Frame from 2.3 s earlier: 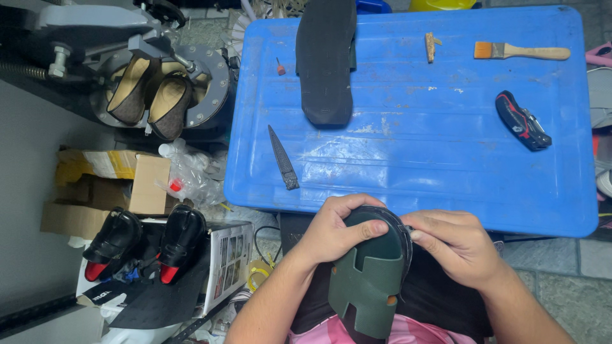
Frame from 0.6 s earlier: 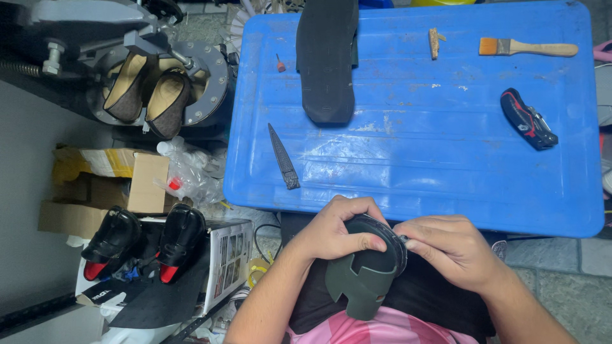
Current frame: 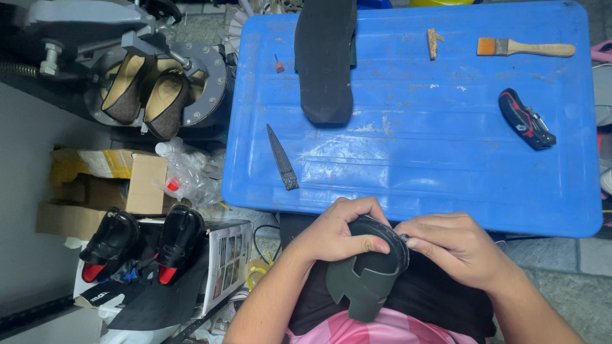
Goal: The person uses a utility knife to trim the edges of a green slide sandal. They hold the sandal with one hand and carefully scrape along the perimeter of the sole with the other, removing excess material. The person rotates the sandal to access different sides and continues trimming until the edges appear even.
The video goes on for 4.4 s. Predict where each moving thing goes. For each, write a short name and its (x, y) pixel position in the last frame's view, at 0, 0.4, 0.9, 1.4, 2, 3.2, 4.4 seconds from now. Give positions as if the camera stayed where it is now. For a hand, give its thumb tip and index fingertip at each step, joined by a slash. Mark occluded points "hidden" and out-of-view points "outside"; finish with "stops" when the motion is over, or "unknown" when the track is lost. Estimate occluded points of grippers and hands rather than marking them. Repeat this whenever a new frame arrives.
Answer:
green slide sandal: (367, 267) (368, 268) (369, 269) (370, 269) (372, 259) (331, 268) (339, 267)
small utility knife blade: (404, 238) (404, 237) (404, 235) (403, 235) (407, 223) (373, 249) (378, 249)
left hand: (387, 248)/(381, 231) (389, 250)/(381, 231) (391, 253)/(382, 233) (392, 253)/(383, 234) (380, 232)/(379, 216) (345, 262)/(345, 239) (358, 267)/(356, 244)
right hand: (412, 243)/(400, 233) (413, 243)/(401, 233) (414, 243)/(400, 231) (414, 243)/(400, 231) (415, 227)/(400, 219) (381, 254)/(368, 241) (389, 255)/(371, 241)

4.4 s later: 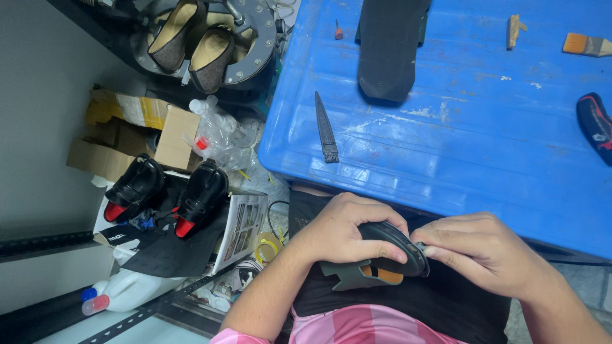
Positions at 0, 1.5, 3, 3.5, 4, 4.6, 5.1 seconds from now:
green slide sandal: (379, 256) (382, 247) (380, 249) (381, 251) (381, 241) (375, 240) (374, 242)
small utility knife blade: (421, 247) (425, 234) (418, 241) (417, 242) (424, 240) (415, 239) (412, 239)
left hand: (401, 260)/(401, 236) (396, 241)/(395, 219) (398, 252)/(397, 230) (401, 255)/(400, 233) (389, 239)/(377, 214) stops
right hand: (431, 254)/(415, 237) (433, 240)/(418, 228) (426, 248)/(411, 234) (427, 249)/(411, 234) (430, 245)/(416, 232) (422, 245)/(407, 231) (422, 245)/(405, 232)

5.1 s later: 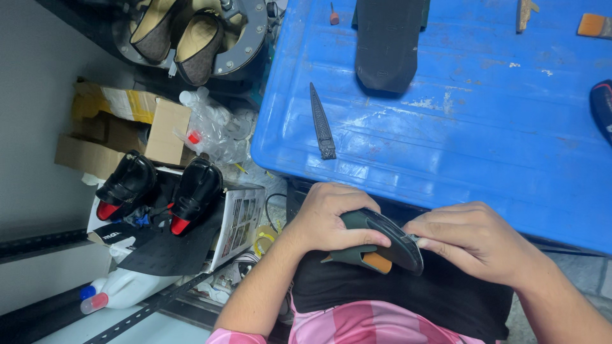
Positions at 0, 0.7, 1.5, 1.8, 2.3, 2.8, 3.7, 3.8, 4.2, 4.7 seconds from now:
green slide sandal: (373, 243) (375, 246) (376, 251) (376, 250) (377, 244) (477, 168) (513, 156) stops
small utility knife blade: (413, 239) (410, 240) (407, 241) (405, 239) (414, 233) (547, 219) (556, 213) stops
left hand: (385, 243)/(374, 215) (387, 249)/(376, 220) (390, 255)/(379, 228) (391, 258)/(378, 230) (379, 246)/(363, 212) (505, 220)/(497, 156) (531, 212)/(528, 157) (531, 212)/(528, 157) (530, 213)/(523, 160) (532, 216)/(522, 162)
right hand: (423, 245)/(406, 231) (423, 245)/(405, 233) (417, 246)/(401, 234) (416, 246)/(400, 234) (424, 242)/(406, 230) (543, 220)/(536, 199) (554, 220)/(554, 198) stops

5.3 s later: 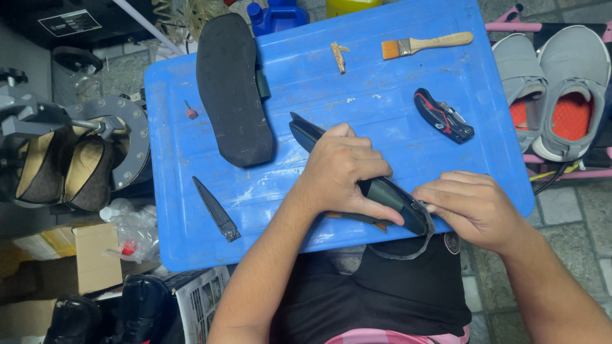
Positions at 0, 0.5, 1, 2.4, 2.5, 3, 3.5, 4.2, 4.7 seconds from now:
small utility knife blade: (425, 204) (424, 204) (422, 202) (415, 207) (414, 207) (413, 206) (411, 202) (407, 199) (403, 196)
left hand: (402, 226)/(378, 183) (402, 228)/(380, 184) (404, 230)/(381, 186) (378, 203)/(359, 181) (380, 204)/(361, 180) (381, 206)/(362, 178) stops
right hand: (429, 211)/(415, 194) (430, 210)/(414, 194) (428, 209)/(415, 194) (421, 213)/(409, 196) (421, 213)/(409, 195) (418, 211)/(405, 197) (416, 206)/(405, 194) (412, 203)/(401, 189) (409, 198)/(398, 185)

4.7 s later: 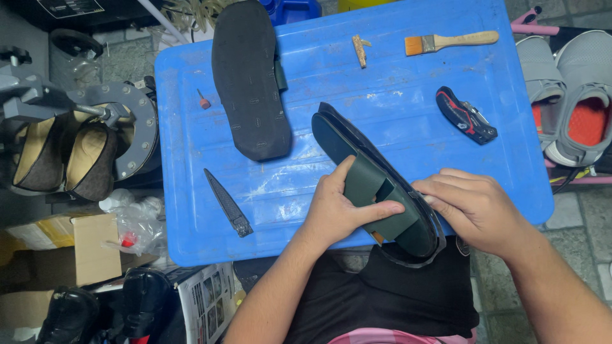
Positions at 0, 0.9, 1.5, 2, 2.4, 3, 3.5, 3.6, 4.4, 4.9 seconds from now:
small utility knife blade: (423, 196) (420, 190) (419, 188) (416, 185) (413, 180) (410, 176) (407, 172) (406, 171) (402, 167) (399, 165)
right hand: (428, 199)/(417, 185) (425, 194)/(415, 180) (424, 192)/(413, 177) (422, 189)/(411, 175) (420, 186)/(409, 172) (417, 182)/(407, 169) (414, 177)/(403, 165) (414, 176)/(403, 165) (407, 172)/(395, 161) (404, 169)/(393, 158)

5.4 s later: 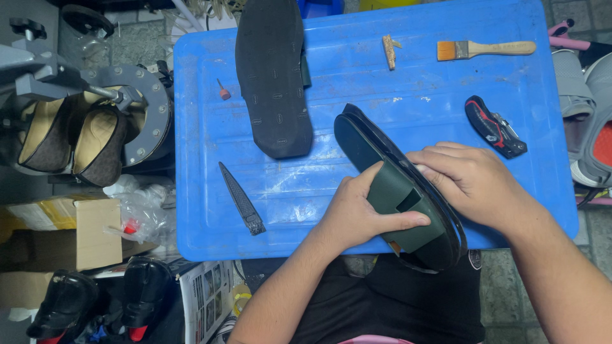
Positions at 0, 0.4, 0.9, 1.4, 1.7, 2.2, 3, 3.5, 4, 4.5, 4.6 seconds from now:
green slide sandal: (400, 191) (400, 191) (398, 191) (399, 193) (400, 192) (404, 234) (379, 280) (376, 272) stops
left hand: (423, 223)/(411, 179) (423, 223)/(412, 178) (422, 222)/(411, 177) (416, 222)/(405, 181) (366, 164)/(338, 132) (389, 214)/(338, 144) (381, 275)/(303, 191) (379, 269)/(302, 187) stops
right hand: (422, 172)/(409, 158) (419, 170)/(405, 157) (416, 167)/(402, 155) (414, 167)/(400, 156) (419, 170)/(402, 157) (429, 216)/(411, 199) (405, 264)/(388, 245) (401, 258)/(385, 240) stops

